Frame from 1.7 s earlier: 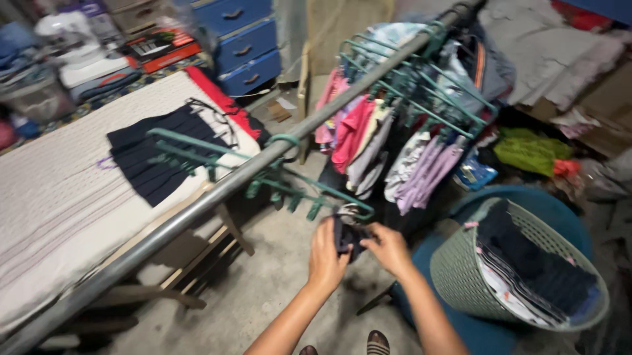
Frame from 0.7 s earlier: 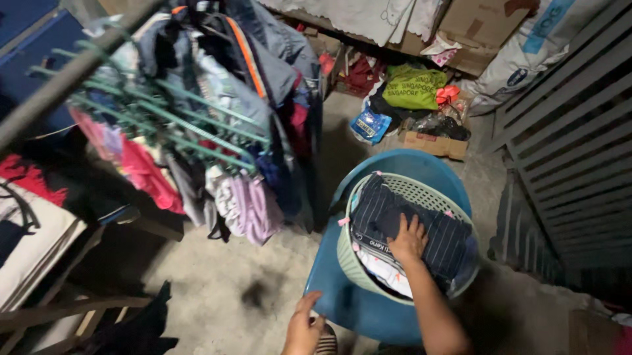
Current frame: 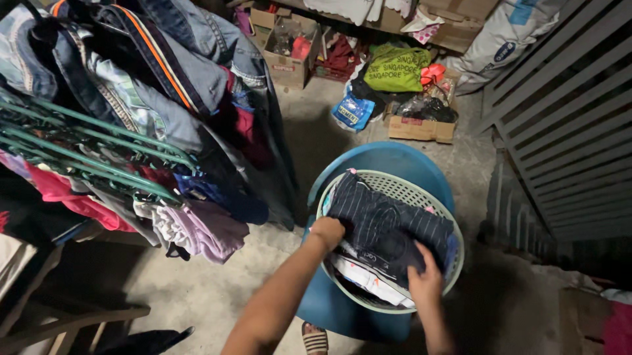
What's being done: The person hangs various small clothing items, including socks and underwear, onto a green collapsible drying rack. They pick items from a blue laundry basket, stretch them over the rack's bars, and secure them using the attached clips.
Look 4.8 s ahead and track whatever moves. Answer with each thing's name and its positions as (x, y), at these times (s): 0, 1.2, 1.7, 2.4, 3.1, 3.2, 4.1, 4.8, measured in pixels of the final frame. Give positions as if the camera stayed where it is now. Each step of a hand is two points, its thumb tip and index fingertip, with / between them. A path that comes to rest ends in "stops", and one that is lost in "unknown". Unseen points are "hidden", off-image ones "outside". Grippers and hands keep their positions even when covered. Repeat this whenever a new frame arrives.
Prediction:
navy pinstriped briefs: (385, 227) (228, 348) outside outside outside outside outside outside
round black fabric piece: (400, 251) outside hidden hidden hidden hidden hidden hidden
left hand: (339, 233)/(338, 234) outside/(157, 327) outside outside outside outside outside outside
right hand: (411, 264)/(417, 242) (272, 287)/(258, 264) (228, 339)/(204, 350) outside outside outside outside outside

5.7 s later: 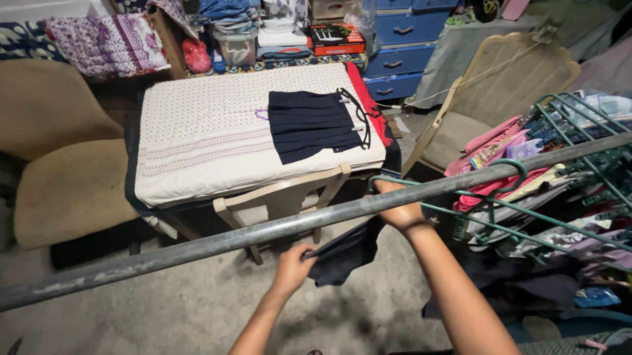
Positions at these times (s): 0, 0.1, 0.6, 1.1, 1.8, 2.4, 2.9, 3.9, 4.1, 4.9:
green clip hanger: (489, 222) (489, 221) (482, 217) (482, 214) (466, 200) stops
navy pinstriped briefs: (346, 252) (343, 251) (340, 255) (357, 237) (352, 230) (390, 208) stops
left hand: (315, 257)/(314, 248) (305, 259)/(303, 252) (355, 259)/(358, 259) (347, 214)/(349, 210) (330, 236)/(325, 227) (446, 309)/(458, 296) outside outside outside (624, 347)/(616, 337)
right hand: (365, 195)/(377, 194) (370, 196)/(379, 196) (363, 194)/(360, 184) (355, 200)/(358, 189) (391, 223)/(391, 215) (505, 323)/(500, 316) outside outside outside outside

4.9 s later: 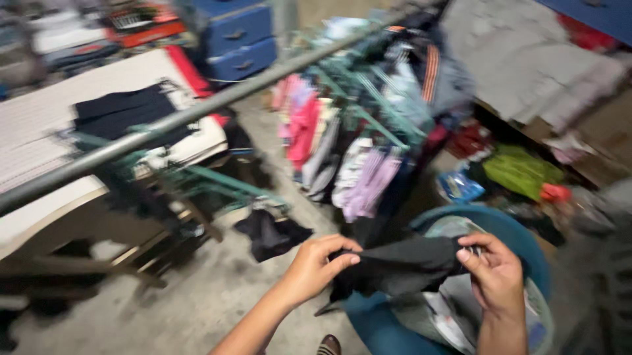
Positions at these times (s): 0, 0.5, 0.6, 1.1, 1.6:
green clip hanger: (183, 173) (183, 173) (183, 173) (183, 173) (187, 188)
black briefs with lettered waistband: (400, 268) (243, 288) (232, 283) (243, 239) (253, 237)
left hand: (354, 260)/(354, 252) (247, 268)/(247, 255) (245, 265)/(243, 253) (239, 225)/(240, 218) (255, 216)/(256, 210)
right hand: (465, 256)/(465, 239) (268, 267)/(267, 261) (255, 252)/(256, 244) (257, 202)/(265, 179) (260, 197)/(260, 190)

